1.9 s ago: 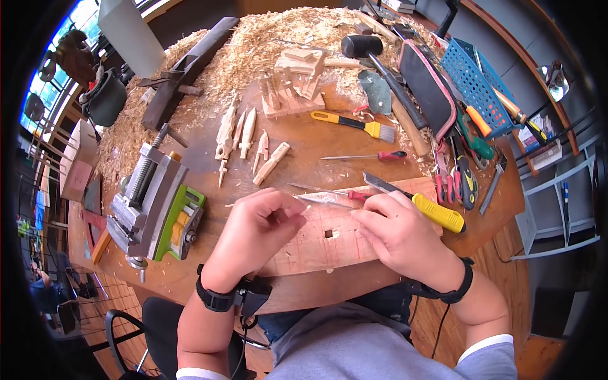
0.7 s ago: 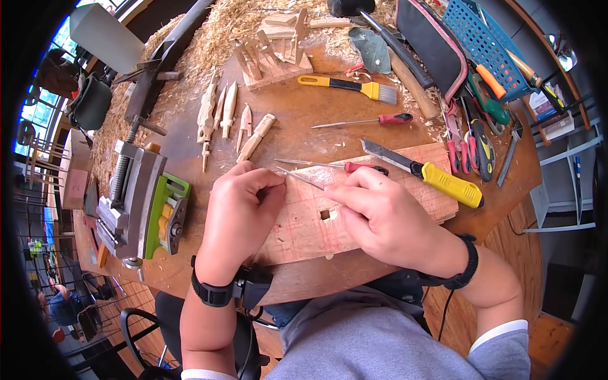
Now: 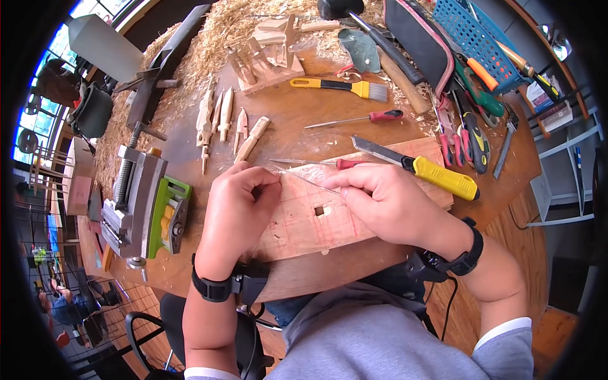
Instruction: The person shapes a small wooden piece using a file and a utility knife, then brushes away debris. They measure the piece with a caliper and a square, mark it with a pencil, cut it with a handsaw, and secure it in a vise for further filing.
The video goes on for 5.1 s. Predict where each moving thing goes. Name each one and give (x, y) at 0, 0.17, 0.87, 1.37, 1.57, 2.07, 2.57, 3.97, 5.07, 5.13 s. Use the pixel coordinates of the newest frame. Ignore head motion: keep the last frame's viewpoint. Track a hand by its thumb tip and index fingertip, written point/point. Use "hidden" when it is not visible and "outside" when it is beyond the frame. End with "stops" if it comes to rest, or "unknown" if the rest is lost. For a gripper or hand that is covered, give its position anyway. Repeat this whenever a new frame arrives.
thin metal needle file: (325, 188) (316, 184) (316, 191) (318, 193) (304, 185) (308, 129) (296, 118) (307, 185) (312, 184) (314, 185)
right hand: (345, 189)/(327, 181) (342, 198)/(325, 193) (334, 202)/(318, 197) (342, 205)/(323, 198) (326, 192)/(310, 187) (306, 163)/(302, 158) (296, 150)/(297, 159) (332, 200)/(315, 188) stops

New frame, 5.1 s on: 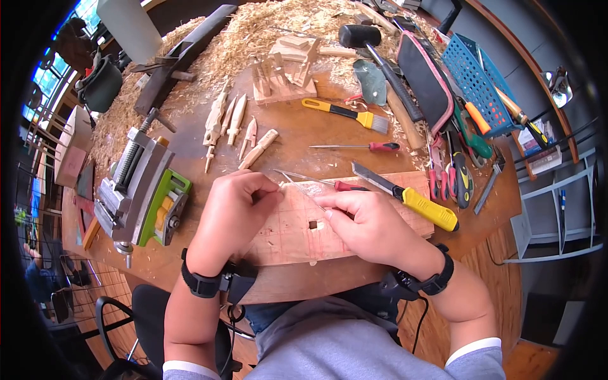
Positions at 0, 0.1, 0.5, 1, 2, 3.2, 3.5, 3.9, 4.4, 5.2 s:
thin metal needle file: (313, 199) (314, 200) (304, 196) (302, 199) (313, 206) (298, 170) (294, 153) (309, 150) (301, 161) (310, 203)
small thin wooden piece: (281, 186) (282, 185) (283, 186) (283, 186) (282, 185) (295, 193) (299, 187) (300, 191) (291, 183) (278, 187)
left hand: (277, 199)/(274, 192) (276, 198)/(274, 193) (277, 196)/(277, 193) (277, 196)/(276, 193) (274, 195)/(272, 190) (290, 198)/(291, 193) (293, 202)/(295, 195) (295, 208)/(297, 195) (280, 206)/(286, 191) (272, 200)/(275, 192)
right hand: (329, 212)/(318, 201) (330, 214)/(318, 202) (323, 217)/(311, 203) (316, 209)/(304, 203) (327, 217)/(315, 204) (294, 202)/(295, 191) (300, 186)/(299, 188) (309, 178)/(303, 184) (313, 188)/(302, 178) (328, 218)/(315, 203)

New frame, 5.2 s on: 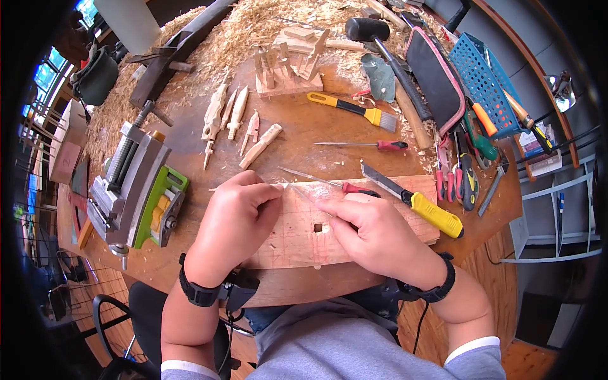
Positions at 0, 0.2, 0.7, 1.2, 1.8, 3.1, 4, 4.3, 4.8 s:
thin metal needle file: (316, 204) (308, 199) (308, 200) (320, 203) (326, 193) (327, 195) (312, 200) (312, 199) (320, 195)
right hand: (335, 220)/(322, 205) (332, 219)/(317, 203) (331, 216)/(315, 200) (337, 217)/(323, 204) (345, 205)/(328, 196) (340, 214)/(325, 197) (332, 213)/(320, 202) (327, 214)/(318, 206) (331, 206)/(320, 196)

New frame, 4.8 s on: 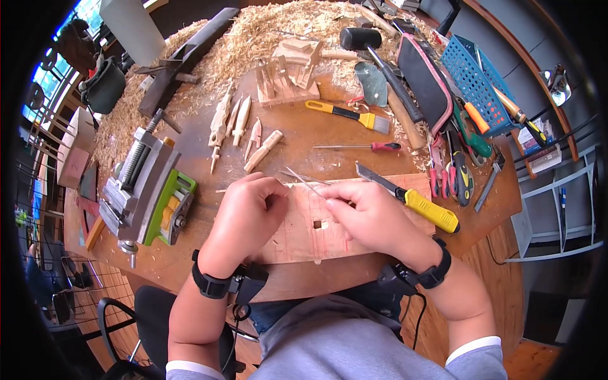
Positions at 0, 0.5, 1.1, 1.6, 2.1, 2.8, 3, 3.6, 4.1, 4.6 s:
thin metal needle file: (318, 193) (320, 201) (321, 202) (321, 201) (321, 186) (322, 201) (321, 200) (316, 199) (317, 164) (313, 163)
small thin wooden piece: (289, 186) (293, 186) (294, 186) (295, 187) (295, 185) (294, 186) (294, 186) (292, 185) (291, 184) (307, 194)
left hand: (280, 200)/(282, 193) (287, 199)/(288, 193) (287, 199)/(287, 194) (290, 198)/(293, 194) (288, 199)/(287, 197) (285, 198)/(286, 196) (285, 198)/(286, 196) (285, 196)/(283, 194) (282, 197)/(280, 193) (300, 202)/(303, 196)
right hand: (328, 203)/(318, 194) (336, 211)/(325, 204) (334, 211)/(324, 202) (330, 210)/(322, 201) (334, 197)/(324, 189) (336, 214)/(327, 205) (335, 214)/(325, 204) (328, 209)/(320, 203) (327, 175)/(321, 169) (306, 201)/(307, 192)

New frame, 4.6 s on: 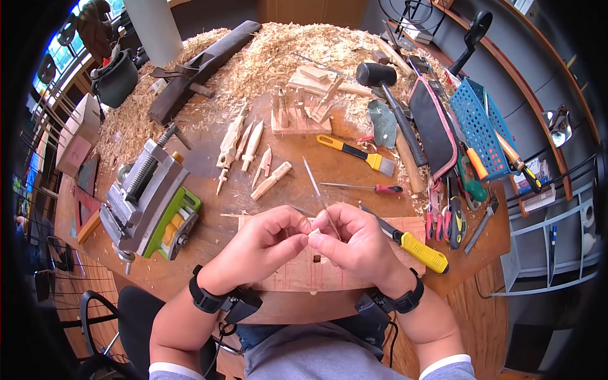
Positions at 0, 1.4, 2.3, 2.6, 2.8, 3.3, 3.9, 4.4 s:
thin metal needle file: (323, 204) (313, 202) (302, 211) (304, 212) (308, 200) (301, 207) (308, 203) (310, 199)
small thin wooden piece: (313, 233) (293, 213) (288, 212) (288, 212) (294, 214) (291, 212) (285, 203) (292, 207)
left hand: (306, 239)/(308, 233) (291, 226)/(298, 213) (286, 222)/(293, 206) (287, 222)/(294, 209) (291, 224)/(298, 213) (289, 223)/(292, 211) (285, 217)/(289, 204) (289, 217)/(297, 206)
right hand: (313, 240)/(314, 231) (328, 235)/(315, 202) (319, 238)/(301, 209) (323, 239)/(306, 207) (325, 233)/(310, 200) (319, 234)/(302, 204) (324, 235)/(311, 201) (325, 231)/(312, 198)

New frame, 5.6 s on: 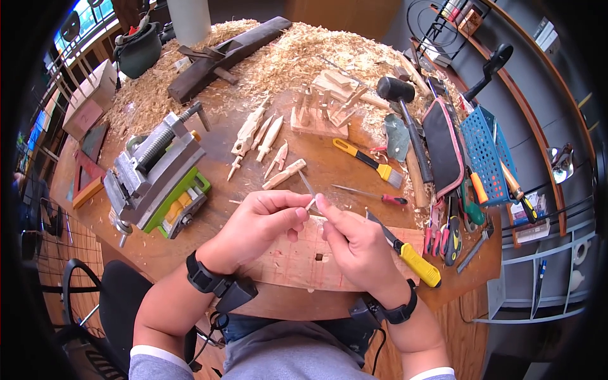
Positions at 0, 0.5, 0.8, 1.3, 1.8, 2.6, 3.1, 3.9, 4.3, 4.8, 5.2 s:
thin metal needle file: (316, 197) (323, 195) (318, 201) (322, 194) (322, 199) (317, 198) (333, 197) (321, 213) (326, 207) (317, 207) (314, 210)
right hand: (326, 228)/(319, 195) (332, 228)/(326, 193) (327, 232)/(320, 200) (331, 226)/(326, 192) (331, 231)/(323, 196) (328, 230)/(321, 196) (339, 225)/(333, 192) (330, 236)/(322, 206) (334, 232)/(328, 203) (328, 231)/(321, 204) (327, 233)/(318, 206)

